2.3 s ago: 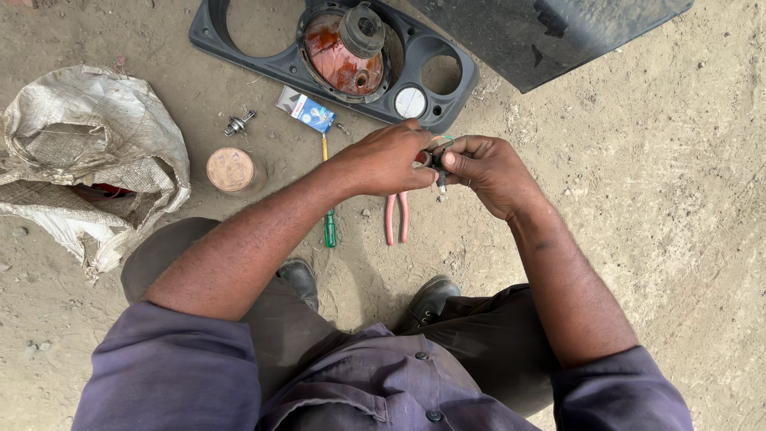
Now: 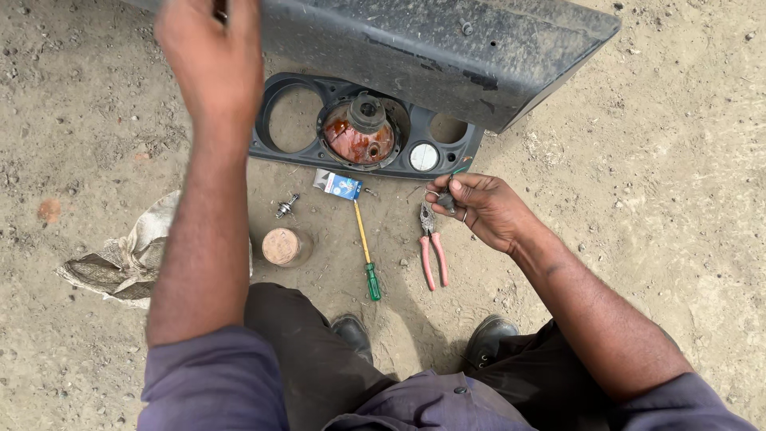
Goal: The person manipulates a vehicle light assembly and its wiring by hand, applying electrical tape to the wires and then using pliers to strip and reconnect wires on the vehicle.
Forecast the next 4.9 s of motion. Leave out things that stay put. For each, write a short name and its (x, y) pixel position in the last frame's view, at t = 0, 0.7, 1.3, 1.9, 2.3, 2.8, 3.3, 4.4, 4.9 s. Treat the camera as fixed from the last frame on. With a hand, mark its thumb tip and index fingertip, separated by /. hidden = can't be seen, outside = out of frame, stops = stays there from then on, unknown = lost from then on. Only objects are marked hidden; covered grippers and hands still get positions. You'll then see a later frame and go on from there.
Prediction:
small bulb socket with green and grey wires: (446, 200) (448, 186) (452, 201) (451, 203) (442, 193) (463, 193) (446, 198) outside (363, 18)
pliers with pink handles: (431, 243) (431, 243) (431, 243) (431, 243) (431, 243) (431, 243) (431, 243) (404, 240) (421, 237)
right hand: (452, 183)/(438, 184) (474, 178)/(460, 172) (466, 205)/(465, 198) (464, 203)/(464, 191) (488, 181)/(479, 165) (488, 173)/(472, 172) (469, 191)/(463, 180) (408, 275)/(423, 246) (422, 260)/(428, 248)

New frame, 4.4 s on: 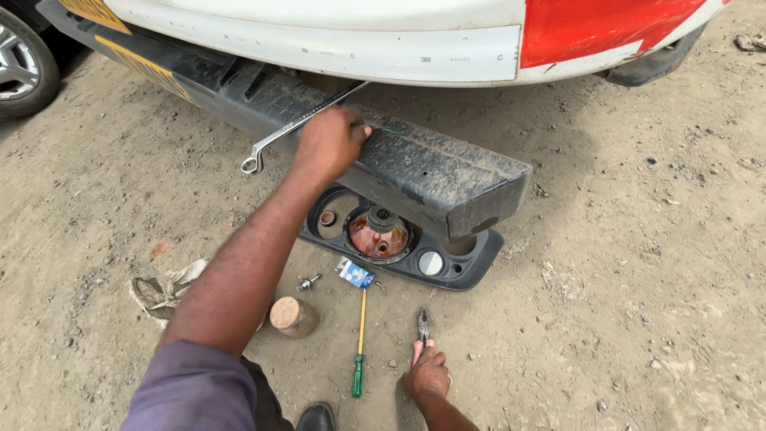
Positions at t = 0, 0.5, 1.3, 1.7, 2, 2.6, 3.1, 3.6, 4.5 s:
small bulb socket with green and grey wires: (363, 127) (362, 147) stops
pliers with pink handles: (424, 338) (440, 341) (438, 284) (497, 102) (455, 57) (439, 50) (466, 37) (424, 46) outside
left hand: (373, 130)/(363, 125) outside outside outside outside (421, 4)/(422, 10) outside outside/(415, 5) outside
right hand: (411, 371)/(435, 348) (428, 360)/(441, 352) (426, 296)/(421, 295) (468, 185)/(482, 144) (443, 142)/(469, 92) (441, 124)/(458, 92) (475, 107)/(490, 83) (426, 118)/(429, 104) (481, 55)/(505, 8)

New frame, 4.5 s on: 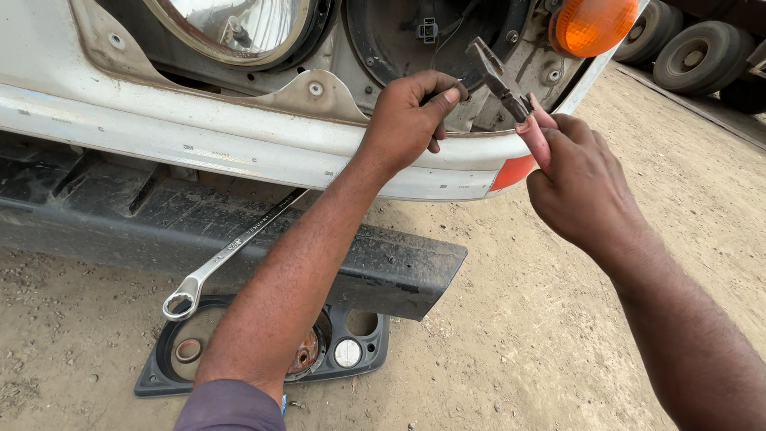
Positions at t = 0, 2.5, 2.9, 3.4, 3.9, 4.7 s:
small bulb socket with green and grey wires: (352, 233) (352, 233) (379, 228) (411, 223) (483, 135) (466, 132)
pliers with pink handles: (527, 122) (439, 254) stops
thin dark vehicle lead wire: (460, 80) hidden (466, 120) (469, 115) (469, 114) (462, 111)
left hand: (456, 93)/(463, 93) (421, 107)/(422, 126) (373, 233)/(361, 219) (416, 236)/(415, 220) (469, 136)/(465, 122) (452, 131)/(452, 113)
right hand: (544, 164)/(537, 134) (467, 122)/(465, 130) (472, 125)/(466, 123) (480, 130)/(473, 124) (473, 131)/(465, 121) (471, 131)/(466, 123)

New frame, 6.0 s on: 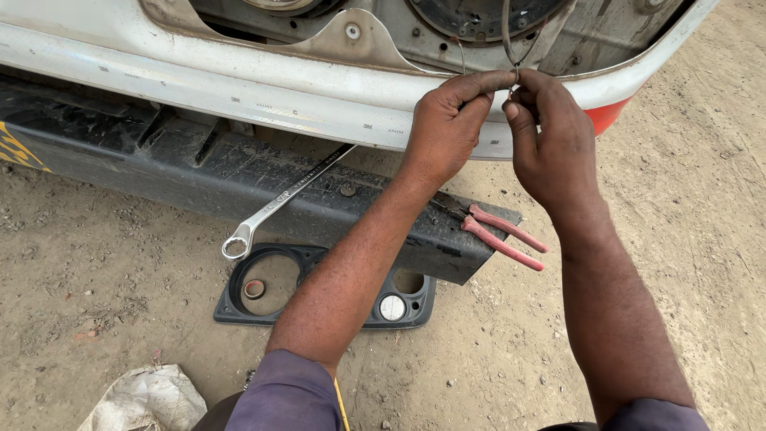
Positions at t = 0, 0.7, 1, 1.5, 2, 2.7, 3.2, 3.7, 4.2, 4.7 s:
small bulb socket with green and grey wires: hidden hidden hidden hidden hidden hidden (493, 162) (520, 171) hidden hidden
roll of black electrical tape: (254, 289) (254, 289) (254, 289) (254, 289) (254, 289) (254, 289) (254, 289) (259, 291) (264, 293) (268, 295)
thin dark vehicle lead wire: (517, 69) (521, 73) (529, 72) (532, 72) (528, 72) (536, 66) (525, 72) hidden hidden hidden
left hand: (492, 95)/(509, 77) (493, 99)/(515, 80) (495, 102)/(519, 78) (501, 99)/(524, 75) (502, 101)/(523, 78) (511, 106)/(525, 74) (509, 116)/(486, 69) (483, 138)/(485, 99) (349, 268)/(347, 260) (273, 305)/(274, 286)
right hand: (515, 104)/(513, 92) (510, 103)/(514, 101) (524, 95)/(512, 106) (522, 92)/(511, 100) (522, 98)/(519, 110) (538, 90)/(520, 88) (544, 83)/(523, 83) (560, 82)/(545, 87) unknown

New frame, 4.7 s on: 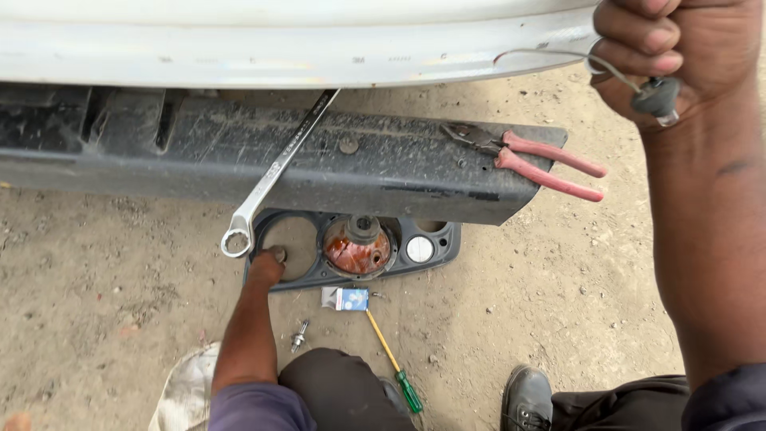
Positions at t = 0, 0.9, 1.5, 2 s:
roll of black electrical tape: (278, 254) (277, 299) (620, 312) hidden
left hand: (286, 261)/(281, 242) (292, 301)/(288, 298) (509, 293)/(515, 281) outside

